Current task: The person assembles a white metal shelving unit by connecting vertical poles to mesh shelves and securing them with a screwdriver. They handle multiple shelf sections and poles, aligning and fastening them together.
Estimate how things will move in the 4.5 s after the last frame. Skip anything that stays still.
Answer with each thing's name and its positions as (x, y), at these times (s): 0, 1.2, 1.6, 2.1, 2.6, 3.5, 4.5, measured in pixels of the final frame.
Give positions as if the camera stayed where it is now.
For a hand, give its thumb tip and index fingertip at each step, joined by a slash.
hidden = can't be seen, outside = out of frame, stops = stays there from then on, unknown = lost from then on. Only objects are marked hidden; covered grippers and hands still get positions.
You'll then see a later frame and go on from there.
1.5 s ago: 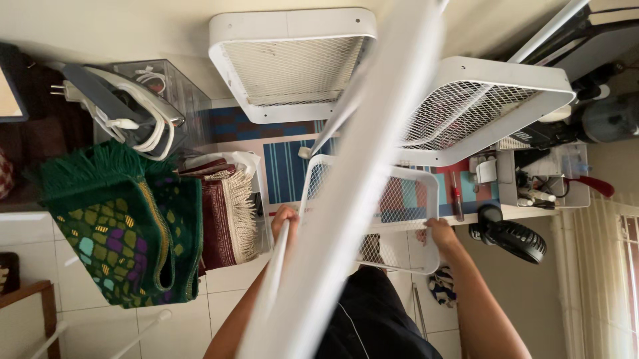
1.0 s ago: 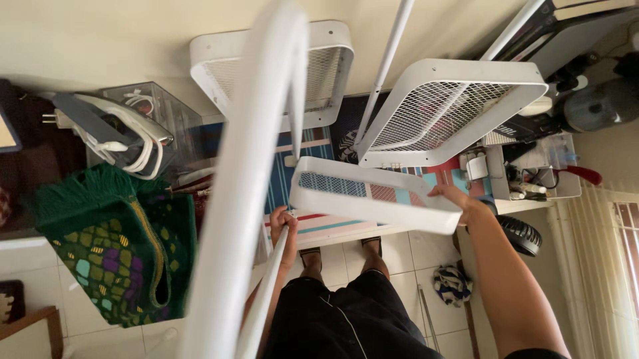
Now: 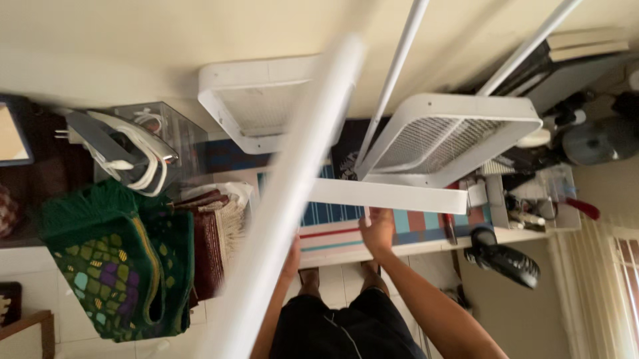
white U-shaped metal pole frame: (290, 175) (110, 165) (184, 194) (104, 191) (126, 198) (225, 211) (533, 151)
white mesh shelf basket: (384, 195) (365, 221) (365, 230) (366, 243) (368, 239) (367, 238) (359, 229)
left hand: (294, 234)/(297, 215) (293, 227)/(292, 212) (283, 235)/(288, 221) (280, 251)/(290, 232) (278, 256)/(289, 240) (293, 255)/(289, 244) (291, 262)/(292, 253)
right hand: (365, 220)/(377, 207) (345, 274)/(336, 259) (345, 283)/(349, 255) (357, 310)/(356, 293) (349, 296)/(351, 285) (306, 276)/(309, 276) (296, 259)/(300, 257)

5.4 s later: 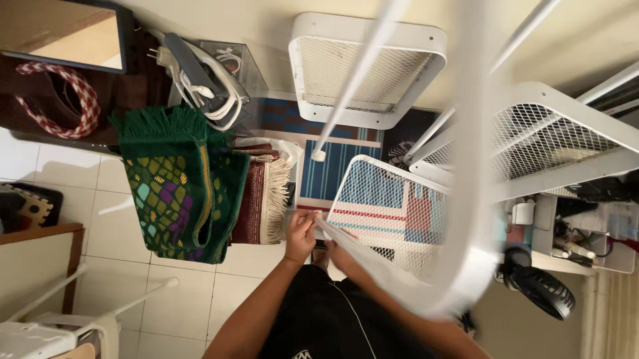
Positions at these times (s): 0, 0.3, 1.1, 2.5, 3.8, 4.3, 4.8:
white U-shaped metal pole frame: (471, 150) (164, 131) (627, 152) (566, 239) (151, 156) (207, 158) (419, 193)
left hand: (314, 222)/(318, 213) (313, 221)/(314, 215) (312, 234)/(319, 225) (328, 233)/(325, 220) (327, 232)/(325, 229) (331, 235)/(326, 230) (320, 235)/(325, 229)
right hand: (325, 241)/(331, 233) (320, 254)/(329, 247) (329, 253)/(330, 252) (334, 249)/(335, 247) (330, 238)/(334, 234) stops

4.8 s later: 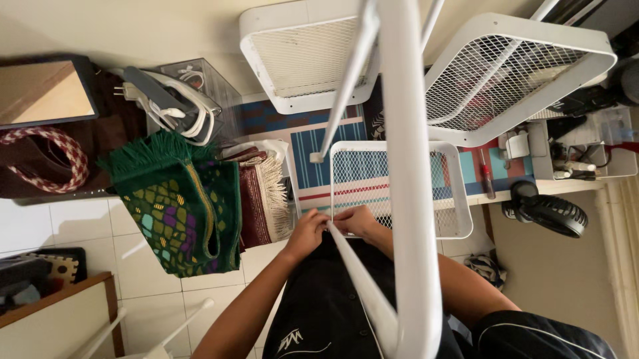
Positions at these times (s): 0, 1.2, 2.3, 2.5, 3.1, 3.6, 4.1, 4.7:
white U-shaped metal pole frame: (409, 160) (392, 145) (574, 51) (594, 45) outside (476, 176) (411, 206) (369, 225)
white mesh shelf basket: (384, 190) (415, 182) (396, 192) (398, 194) (398, 193) (405, 194) (429, 188) (416, 192)
left hand: (325, 225)/(328, 219) (325, 218)/(329, 211) (324, 222)/(327, 219) (324, 223)/(327, 219) (330, 225)/(331, 221) (335, 229)/(340, 219) (338, 231)/(352, 223) (339, 228)/(350, 222)
right hand: (334, 224)/(335, 222) (333, 214)/(338, 212) (339, 221)/(339, 227) (339, 222)/(339, 229) (336, 224)/(336, 223) (343, 231)/(349, 230) (349, 229)/(353, 231) (349, 233)/(352, 229)

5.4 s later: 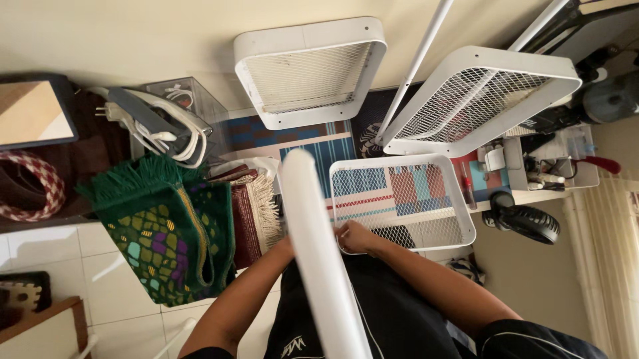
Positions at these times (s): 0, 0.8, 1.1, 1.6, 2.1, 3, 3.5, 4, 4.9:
white U-shaped metal pole frame: (319, 254) (254, 265) (233, 267) (169, 271) (208, 262) (209, 250) (229, 242) (33, 190) (125, 202)
white mesh shelf basket: (400, 203) (396, 204) (396, 204) (396, 204) (396, 203) (400, 203) (390, 201) (389, 197) (392, 192)
left hand: (330, 237)/(339, 231) (328, 239)/(337, 233) (327, 240)/(336, 233) (327, 242)/(338, 232) (326, 241)/(339, 231) (324, 240)/(337, 231) (317, 213)/(318, 196) (317, 168)/(316, 161) (319, 170)/(322, 159)
right hand: (337, 244)/(335, 236) (336, 240)/(339, 243) (335, 244)/(339, 246) (332, 237)/(342, 244) (334, 239)/(341, 244) (367, 203)/(370, 201) (443, 195)/(450, 194) (449, 192)/(447, 200) (455, 193)/(454, 196)

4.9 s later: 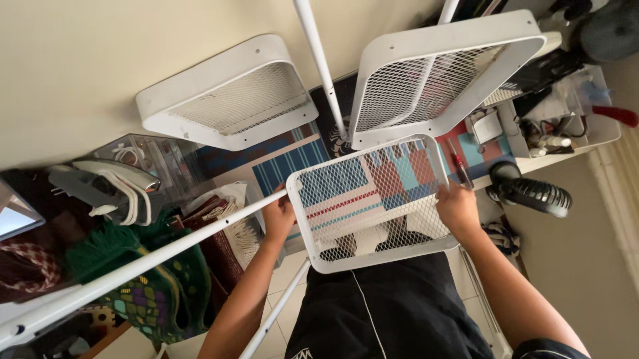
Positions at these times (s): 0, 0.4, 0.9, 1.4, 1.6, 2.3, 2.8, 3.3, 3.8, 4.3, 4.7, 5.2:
white U-shaped metal pole frame: (100, 287) (178, 247) (190, 252) (224, 256) (220, 263) (221, 259) (224, 259) (212, 278) outside outside outside outside
white mesh shelf basket: (371, 202) (360, 210) (361, 214) (363, 226) (363, 229) (364, 226) (364, 227) (366, 227) (370, 230) (364, 231) (358, 233) (365, 232)
white mesh shelf basket: (437, 82) (437, 82) (437, 82) (437, 82) (424, 82) (393, 90) (382, 94) stops
left hand: (291, 196)/(292, 184) (287, 197)/(283, 190) (289, 198)/(288, 193) (293, 205)/(291, 197) (292, 205)/(291, 199) (294, 204)/(292, 197) (295, 205)/(293, 198) (294, 205)/(291, 199) (297, 210)/(293, 204) (299, 212)/(298, 205) (277, 195)/(271, 189) (281, 193)/(285, 199)
right hand: (441, 189)/(442, 191) (431, 195)/(431, 186) (453, 173)/(446, 173) (461, 118)/(470, 119) (466, 99)/(475, 110) (445, 85)/(448, 91) (445, 108)/(448, 102) (430, 121)/(433, 121) (407, 160)/(404, 157) (286, 185)/(291, 191) stops

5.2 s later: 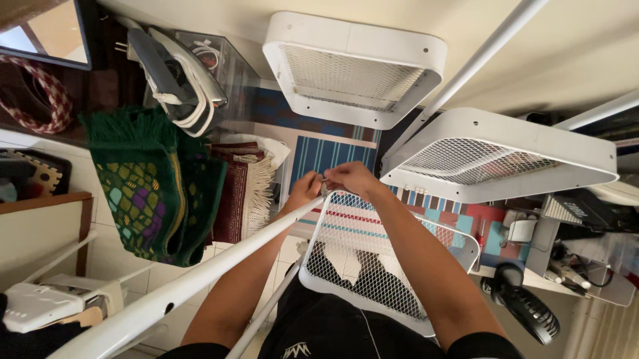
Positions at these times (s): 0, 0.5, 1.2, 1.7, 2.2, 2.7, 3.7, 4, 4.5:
white U-shaped metal pole frame: (145, 312) (151, 307) (164, 293) (150, 300) (141, 304) (113, 308) (136, 315) (142, 309) (122, 304)
left hand: (322, 177)/(320, 185) (322, 175)/(320, 185) (323, 174)/(322, 188) (318, 174)/(324, 187) (320, 174)/(325, 186) (313, 194)/(316, 198) (326, 197)/(327, 193) (331, 200)/(330, 188) (333, 199)/(333, 193)
right hand: (329, 176)/(328, 178) (331, 175)/(330, 177) (328, 185)/(330, 181) (327, 182)/(326, 179) (331, 183)/(331, 179) (340, 179)/(341, 177) (345, 180)/(347, 178) (346, 179)/(348, 178) (349, 181)/(351, 182)

